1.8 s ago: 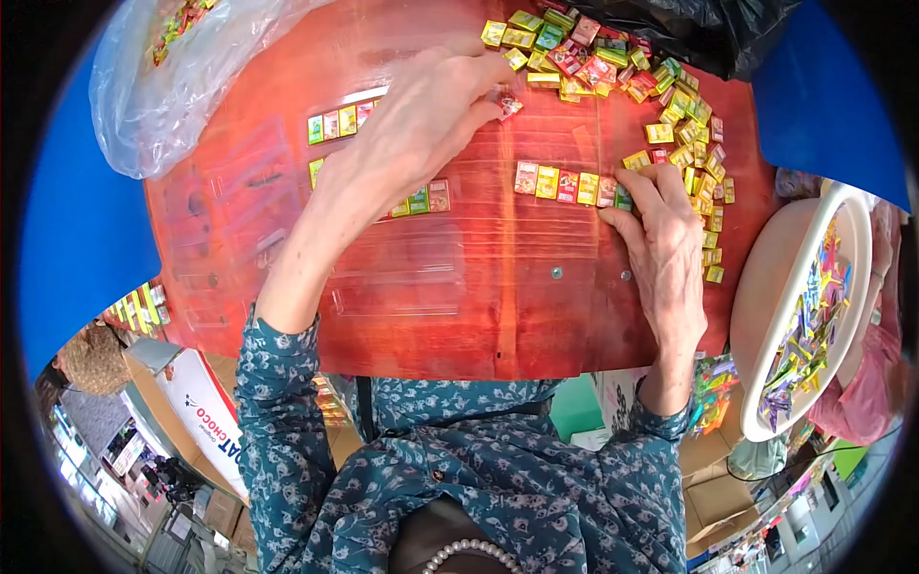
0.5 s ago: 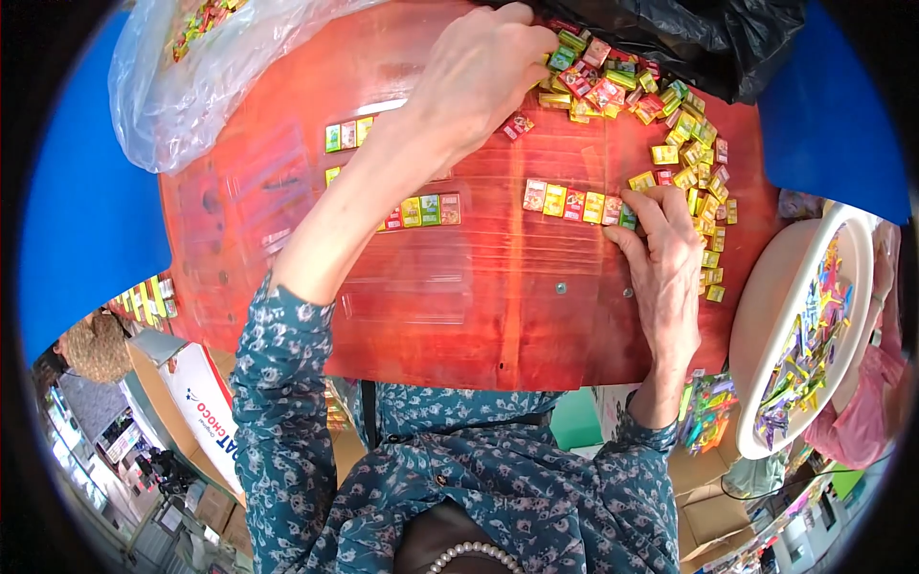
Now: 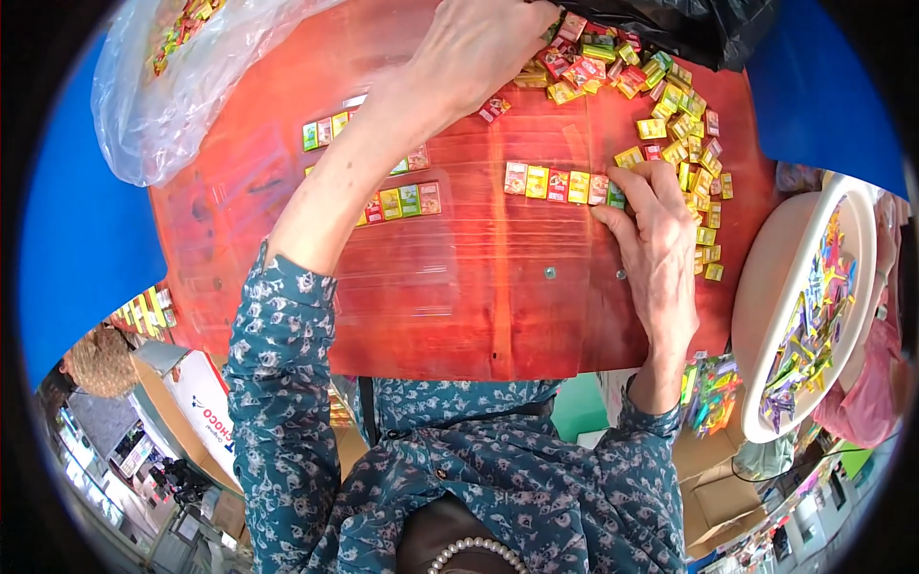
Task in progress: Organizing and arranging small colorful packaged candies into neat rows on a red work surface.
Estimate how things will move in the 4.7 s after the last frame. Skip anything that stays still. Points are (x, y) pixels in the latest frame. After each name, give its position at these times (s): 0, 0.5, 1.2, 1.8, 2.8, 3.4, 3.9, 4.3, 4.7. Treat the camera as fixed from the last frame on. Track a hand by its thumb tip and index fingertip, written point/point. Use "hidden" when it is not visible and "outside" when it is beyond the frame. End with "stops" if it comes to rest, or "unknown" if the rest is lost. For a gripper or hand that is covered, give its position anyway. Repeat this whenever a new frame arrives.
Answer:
row of small colorful candy boxes with green ends: (561, 185) (561, 185) (561, 188) (557, 187) (384, 259) (380, 252) (389, 249) stops
left hand: (531, 40)/(544, 17) (467, 172)/(478, 160) (509, 200)/(539, 158) (533, 196)/(543, 171) (369, 273)/(366, 240) (339, 271)/(333, 255) (344, 270)/(341, 257) (339, 270)/(338, 256) (337, 280)/(336, 249)
right hand: (608, 213)/(614, 173) (603, 214)/(613, 170) (594, 214)/(602, 162) (575, 207)/(581, 166) (411, 272)/(395, 237) (438, 261)/(423, 212) (462, 255)/(455, 232) (456, 254)/(449, 236) (465, 255)/(459, 242)

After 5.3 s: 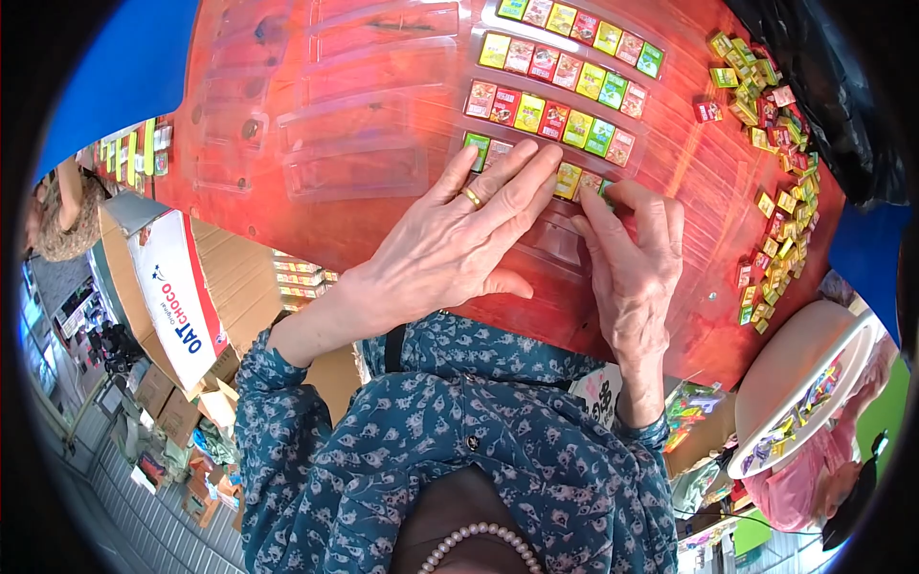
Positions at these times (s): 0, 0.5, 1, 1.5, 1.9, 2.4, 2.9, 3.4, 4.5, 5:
row of small colorful candy boxes with green ends: (560, 177) (515, 157) stops
row of yellow, red, pink and green candy boxes: hidden hidden (721, 256) (718, 247) (715, 238) (710, 227) (710, 220) hidden (699, 214) (699, 211)
left hand: (514, 291)/(549, 184) (480, 276)/(531, 171) (627, 262)/(683, 231) (694, 231)/(718, 225) (702, 229)/(716, 220) (701, 218)/(710, 207) (685, 222)/(718, 195) (697, 225)/(704, 215) (686, 210)/(700, 197) (673, 208)/(704, 189)
right hand: (584, 224)/(589, 189) (586, 246)/(598, 196) (714, 271)/(732, 264) (714, 242)/(737, 236) (757, 209)/(774, 206) (762, 227)/(765, 223) (724, 211)/(728, 193) (752, 209)/(761, 188) (688, 239)/(727, 197) (692, 238)/(732, 187)

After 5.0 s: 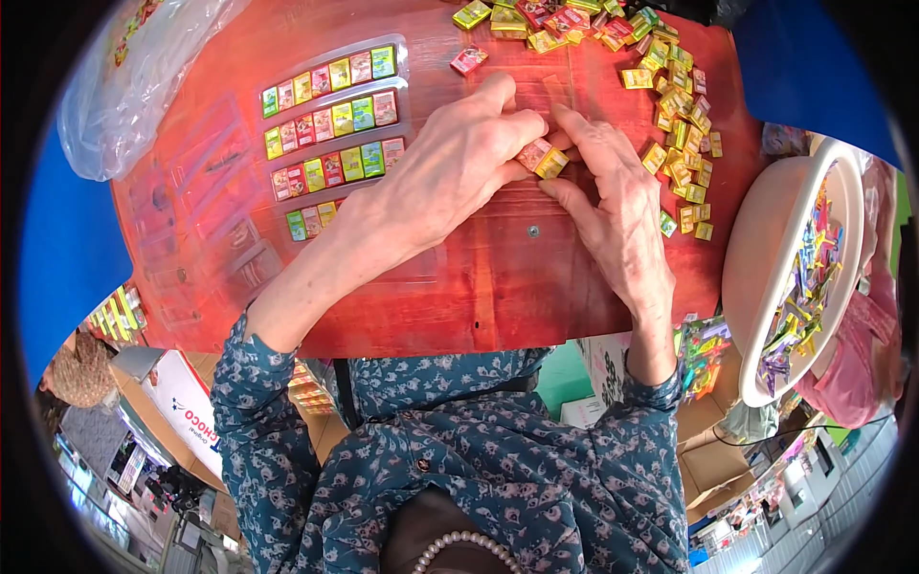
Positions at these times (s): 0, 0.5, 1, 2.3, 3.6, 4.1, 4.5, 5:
row of yellow, red, pink and green candy boxes: (541, 156) (544, 163) (554, 168) (538, 155) (559, 166) (545, 154) (549, 160) (555, 154)
left hand: (516, 170)/(532, 131) (515, 181)/(537, 127) (524, 187)/(542, 144) (485, 145)/(507, 90) (512, 161)/(531, 125) (513, 160)/(535, 126) (520, 163)/(519, 137) (524, 170)/(534, 130)
right hand: (555, 186)/(558, 110) (614, 186)/(639, 127) (652, 174)/(662, 139) (537, 177)/(559, 130) (576, 194)/(585, 159) (560, 180)/(568, 140) (619, 206)/(650, 166) (568, 176)/(582, 127)

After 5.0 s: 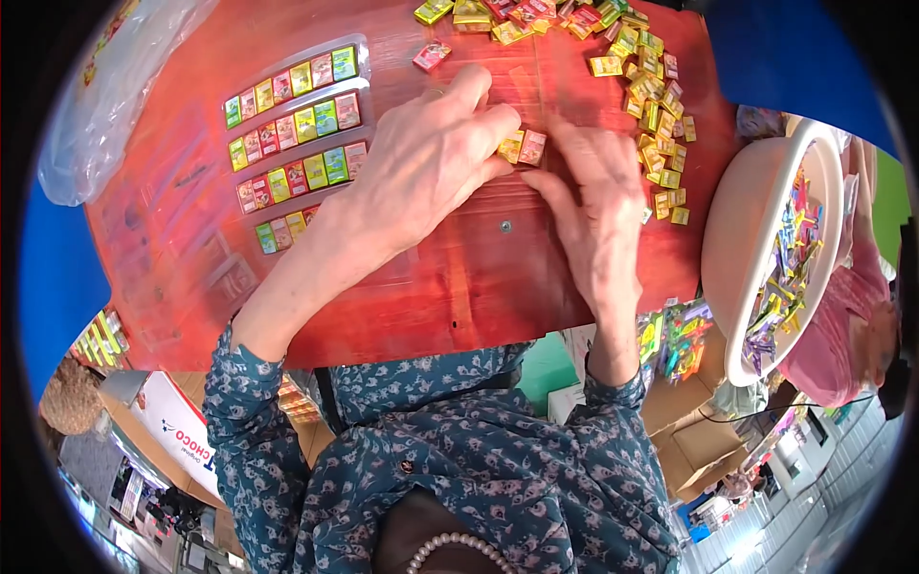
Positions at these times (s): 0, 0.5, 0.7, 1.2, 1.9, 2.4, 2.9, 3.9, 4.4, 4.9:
small green candy box: hidden hidden hidden hidden (633, 207) (633, 204) (633, 202) (594, 159) (580, 168) (587, 170)
small yellow candy box: (600, 191) (600, 191) (600, 191) (600, 191) (600, 191) (589, 156) (592, 144) (572, 168) (564, 159) (570, 151)
left hand: (493, 164)/(501, 122) (492, 167)/(501, 123) (490, 168)/(499, 117) (491, 163)/(507, 119) (480, 162)/(463, 143) (480, 161)/(487, 122) stops
right hand: (538, 168)/(550, 117) (619, 177)/(624, 149) (605, 166)/(613, 147) (544, 168)/(559, 132) (618, 210)/(626, 173) (587, 175)/(609, 159) (638, 215)/(647, 192) (585, 187)/(603, 143) (557, 177)/(569, 144) (558, 170)/(589, 148)

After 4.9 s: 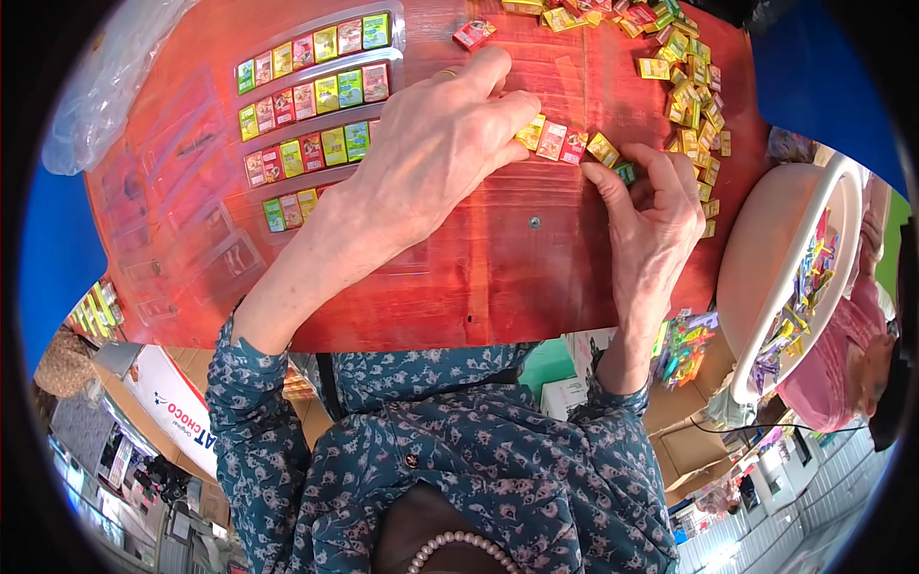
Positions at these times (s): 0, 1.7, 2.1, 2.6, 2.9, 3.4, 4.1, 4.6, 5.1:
row of yellow, red, pink and green candy boxes: (553, 141) (549, 146) (547, 146) (545, 147) (547, 147) (546, 145) (469, 212) (228, 262) (238, 261)
small green candy box: (625, 174) hidden hidden (604, 169) (607, 167) hidden hidden hidden hidden
small yellow candy box: (603, 149) (590, 162) (586, 163) (586, 157) (588, 159) (585, 163) hidden hidden hidden
left hand: (511, 149)/(523, 105) (501, 151)/(520, 109) (499, 155)/(520, 108) (482, 154)/(490, 123) (481, 151)/(501, 115) (497, 152)/(514, 110) (409, 241)/(403, 222) (232, 288)/(207, 263) (234, 286)/(211, 263)
right hand: (591, 168)/(624, 150) (555, 168)/(572, 123) (547, 173)/(569, 129) (578, 191)/(592, 128) (576, 189)/(590, 130) (548, 170)/(563, 128) (489, 229)/(483, 178) (249, 270)/(231, 249) (261, 265)/(241, 245)

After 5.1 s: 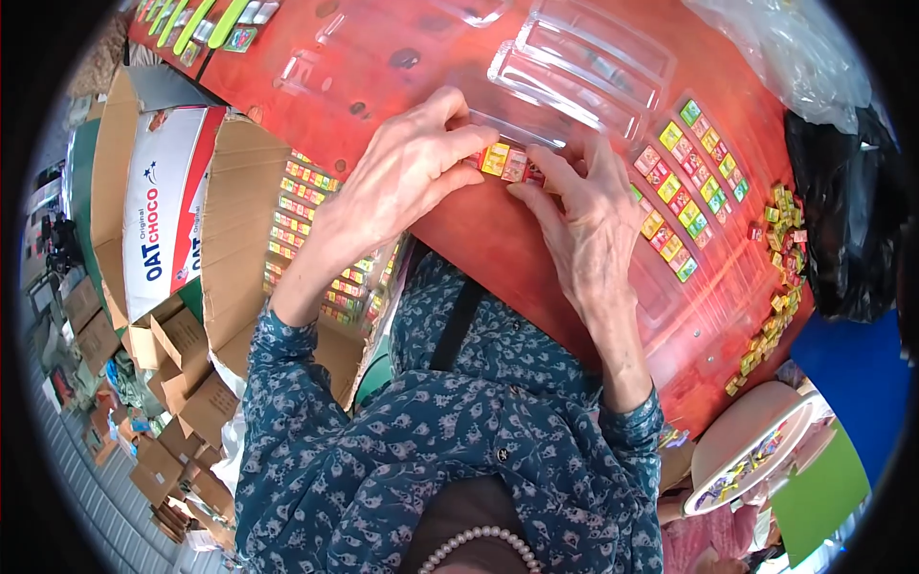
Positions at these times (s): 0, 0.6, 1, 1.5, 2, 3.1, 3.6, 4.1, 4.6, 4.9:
row of yellow, red, pink and green candy boxes: (513, 165) (519, 159) (521, 158) (519, 159) (516, 157) (498, 152) (514, 161) (549, 172) stops
handful of yellow candy boxes: (747, 369) (747, 369) (747, 369) (747, 369) (747, 369) (747, 369) (747, 369) (747, 369) (747, 358) (728, 306)
left hand: (470, 173)/(487, 134) (453, 148)/(449, 136) (446, 150)/(455, 133) (457, 203)/(466, 144) (429, 175)/(446, 137) (460, 186)/(471, 132) (490, 245)/(502, 156) (439, 212)/(492, 138) (458, 179)/(518, 122) (648, 279)/(709, 261)
right hand: (523, 189)/(536, 161) (564, 208)/(577, 173) (570, 209)/(576, 192) (566, 234)/(569, 187) (556, 225)/(563, 182) (547, 216)/(546, 174) (549, 248)/(553, 198) (595, 285)/(613, 234) (732, 348)/(765, 355) (697, 314)/(742, 308)

